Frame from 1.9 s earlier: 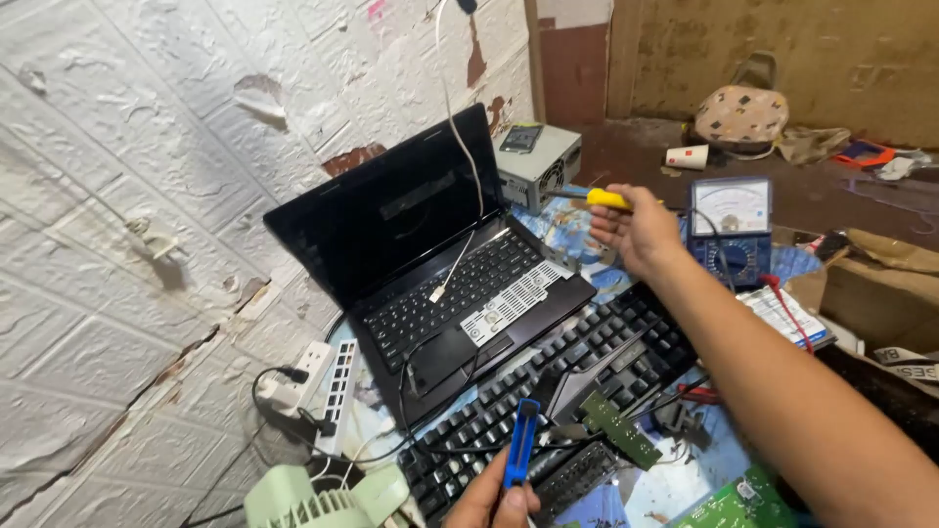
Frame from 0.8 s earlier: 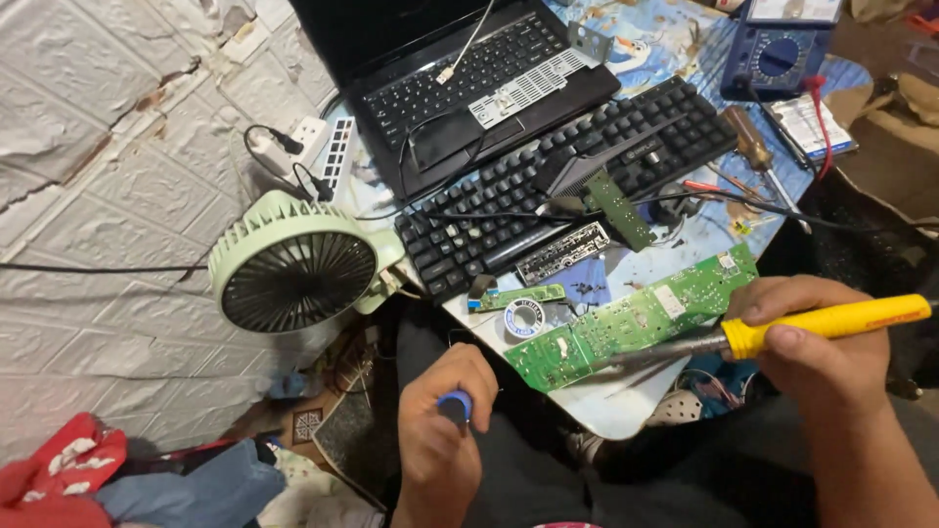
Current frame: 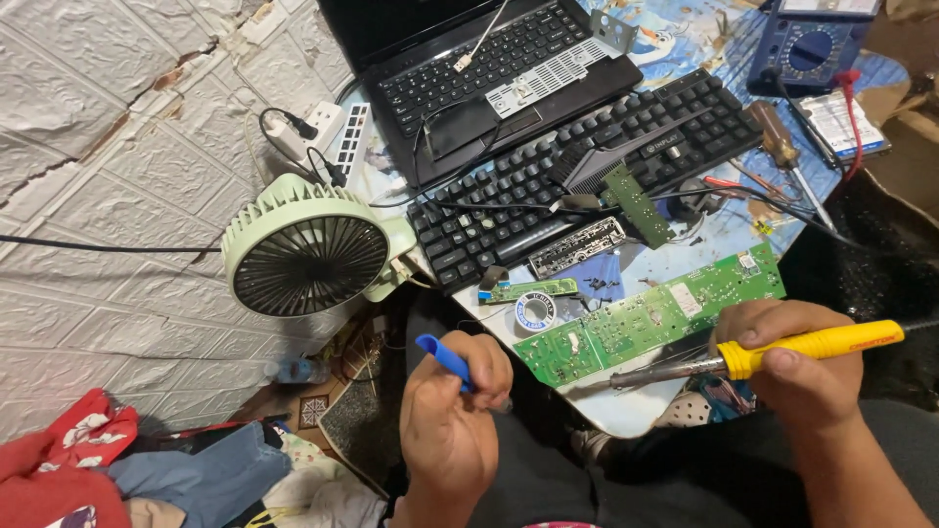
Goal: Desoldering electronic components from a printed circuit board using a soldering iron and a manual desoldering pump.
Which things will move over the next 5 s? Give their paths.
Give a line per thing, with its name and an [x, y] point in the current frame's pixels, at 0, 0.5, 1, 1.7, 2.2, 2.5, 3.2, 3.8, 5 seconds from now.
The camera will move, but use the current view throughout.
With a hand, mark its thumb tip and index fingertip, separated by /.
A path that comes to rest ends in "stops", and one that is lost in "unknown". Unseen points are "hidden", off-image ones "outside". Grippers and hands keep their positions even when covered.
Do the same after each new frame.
yellow-handled soldering iron: [738, 359] [715, 371] [702, 374] [702, 376] [701, 379] [702, 379] [703, 379] [703, 380] [714, 371]
blue and silver desoldering pump: [464, 375] [453, 380] [463, 388] [471, 387] [473, 386] [474, 387] [486, 424] [497, 441] [478, 429]
left hand: [457, 370]/[487, 387] [464, 389]/[453, 333] [476, 395]/[465, 351] [484, 396]/[476, 358] [486, 396]/[478, 356] [485, 397]/[477, 357] [495, 440]/[488, 403] [505, 453]/[509, 439] [450, 441]/[511, 441]
right hand: [768, 359]/[744, 345] [742, 368]/[718, 353] [729, 372]/[707, 359] [725, 375]/[708, 361] [719, 384]/[705, 378] [721, 383]/[707, 377] [725, 385]/[708, 377] [723, 386]/[707, 380] [741, 371]/[720, 357]

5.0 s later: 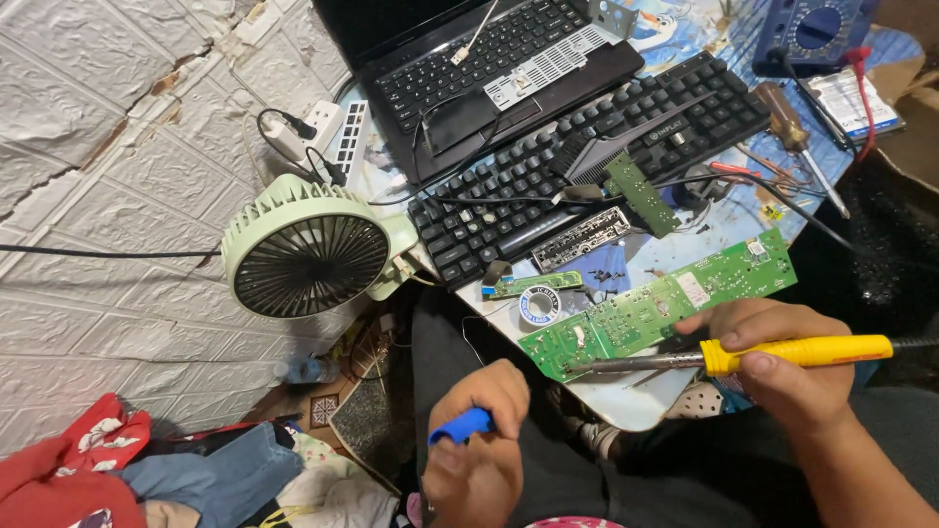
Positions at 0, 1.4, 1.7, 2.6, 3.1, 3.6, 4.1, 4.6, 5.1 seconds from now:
yellow-handled soldering iron: [719, 356] [705, 362] [705, 362] [714, 359] [745, 333] [738, 335] [719, 344] [702, 348] [702, 349]
blue and silver desoldering pump: [477, 422] [481, 392] [483, 393] [465, 419] [429, 407] [462, 426] [441, 397] [466, 367] [479, 354]
left hand: [448, 435]/[512, 433] [491, 410]/[493, 376] [495, 410]/[495, 377] [465, 437]/[464, 406] [402, 420]/[458, 416] [465, 423]/[503, 392] [458, 408]/[433, 355] [485, 377]/[456, 323] [500, 362]/[473, 311]
right hand: [747, 356]/[725, 342] [729, 366]/[709, 350] [731, 366]/[710, 350] [739, 361]/[721, 340] [781, 328]/[753, 315] [775, 329]/[747, 317] [749, 341]/[725, 327] [729, 347]/[708, 333] [730, 349]/[710, 333]

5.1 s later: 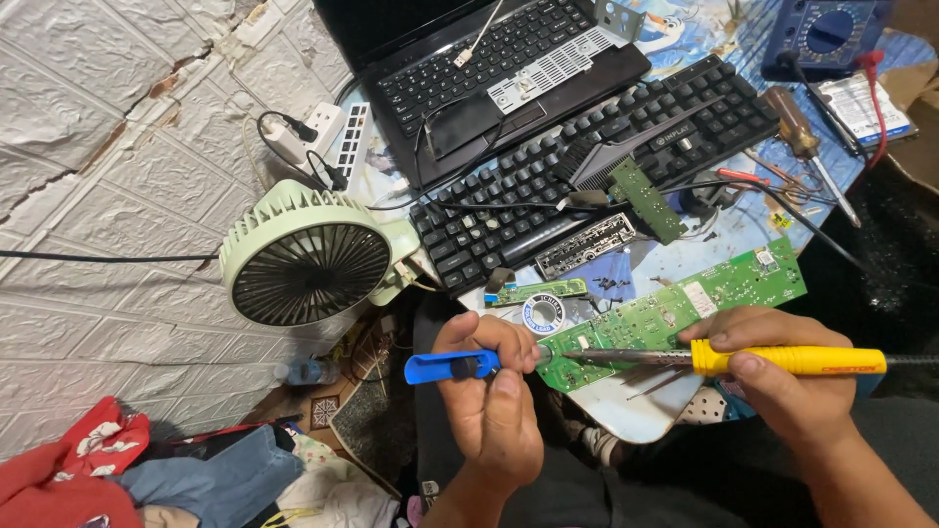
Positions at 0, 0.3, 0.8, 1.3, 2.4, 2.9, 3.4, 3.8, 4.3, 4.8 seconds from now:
yellow-handled soldering iron: [709, 358] [710, 358] [708, 352] [702, 353] [701, 354] [701, 355] [702, 355] [702, 355] [729, 352] [712, 355]
blue and silver desoldering pump: [483, 364] [460, 370] [469, 364] [479, 360] [473, 378] [485, 375] [479, 383] [480, 387] [407, 423] [454, 430]
left hand: [504, 372]/[477, 319] [474, 387]/[448, 327] [482, 380]/[456, 322] [491, 373]/[470, 317] [487, 389]/[472, 345] [496, 386]/[488, 345] [494, 391]/[482, 359] [498, 394]/[481, 363] [388, 454]/[445, 422] [453, 425]/[495, 390]
right hand: [738, 359]/[717, 342] [736, 358]/[718, 341] [734, 354]/[715, 337] [728, 356]/[710, 339] [726, 359]/[709, 342] [725, 359]/[705, 341] [725, 361]/[706, 343] [724, 360]/[706, 341] [762, 356]/[737, 336] [737, 356]/[717, 338]

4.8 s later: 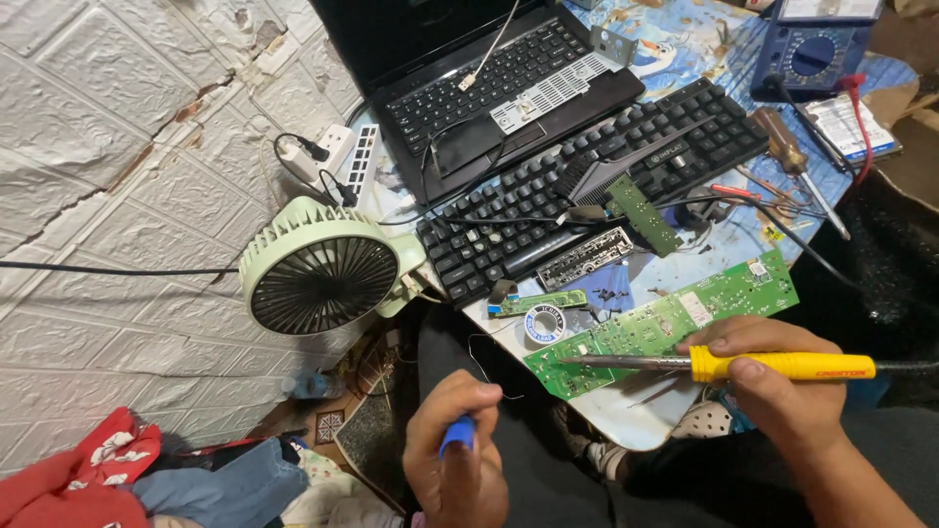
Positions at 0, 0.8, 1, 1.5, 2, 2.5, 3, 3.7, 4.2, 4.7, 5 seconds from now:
yellow-handled soldering iron: [709, 364] [687, 368] stops
blue and silver desoldering pump: [459, 434] [473, 389] [475, 385] [479, 381] [478, 381] [478, 381] [480, 381] [477, 383] [478, 386] [485, 387] [477, 387]
left hand: [459, 428]/[498, 396] [491, 397]/[478, 368] [492, 392]/[482, 363] [496, 390]/[486, 362] [496, 391]/[484, 360] [496, 388]/[484, 360] [496, 388]/[485, 361] [494, 394]/[482, 363] [495, 395]/[484, 365] [501, 400]/[492, 363] [490, 394]/[488, 371]
right hand: [732, 365]/[713, 347] [710, 375]/[694, 357] [708, 377]/[692, 357] [710, 375]/[693, 357] [706, 381]/[687, 363] [699, 390]/[682, 378] [706, 388]/[685, 376] stops

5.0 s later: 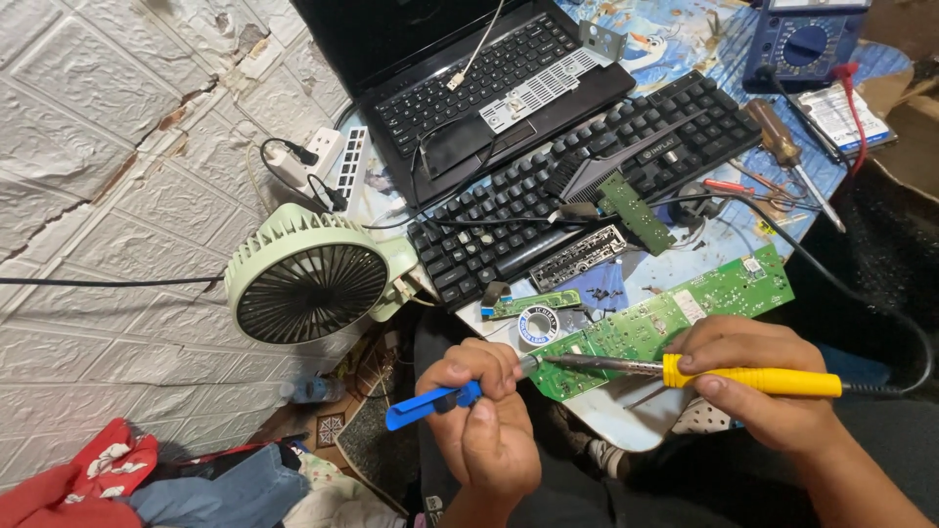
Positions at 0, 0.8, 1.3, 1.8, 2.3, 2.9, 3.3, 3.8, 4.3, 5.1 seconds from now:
yellow-handled soldering iron: [679, 371] [726, 342] [720, 348] [720, 345] [721, 348] [723, 349] [724, 351] [725, 349] [740, 331] [691, 350]
blue and silver desoldering pump: [467, 393] [418, 373] [459, 361] [454, 359] [479, 409] [434, 387] [453, 393] [524, 239] [541, 174] [533, 230]
left hand: [480, 399]/[477, 376] [445, 379]/[432, 334] [473, 361]/[477, 328] [465, 360]/[461, 310] [485, 406]/[491, 440] [440, 382]/[425, 315] [456, 397]/[446, 328] [556, 249]/[539, 167] [541, 196]/[537, 181] [496, 368]/[495, 364]
right hand: [699, 382]/[682, 370] [775, 334]/[734, 327] [760, 335]/[730, 330] [759, 332]/[729, 330] [764, 332]/[729, 330] [768, 334]/[733, 330] [768, 333]/[734, 331] [769, 331]/[734, 329] [792, 330]/[754, 312] [725, 343]/[697, 331]

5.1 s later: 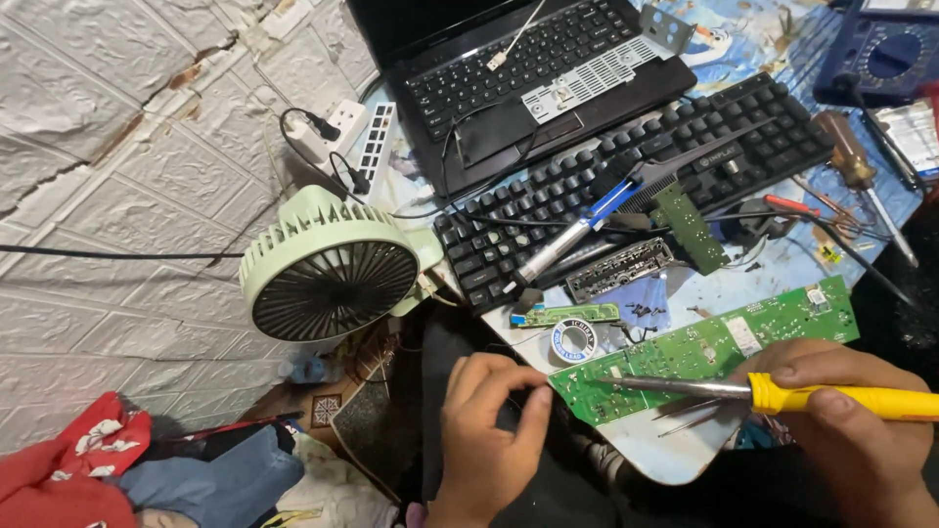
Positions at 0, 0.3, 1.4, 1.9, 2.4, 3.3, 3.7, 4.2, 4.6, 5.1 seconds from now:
left hand: [543, 388]/[542, 383] [558, 398]/[547, 382] [608, 415]/[579, 412] [600, 412]/[580, 418] [597, 416]/[575, 412] [594, 415]/[575, 413] [596, 420]/[574, 416] [596, 420]/[573, 417] [596, 423]/[576, 410] [591, 415]/[572, 412]

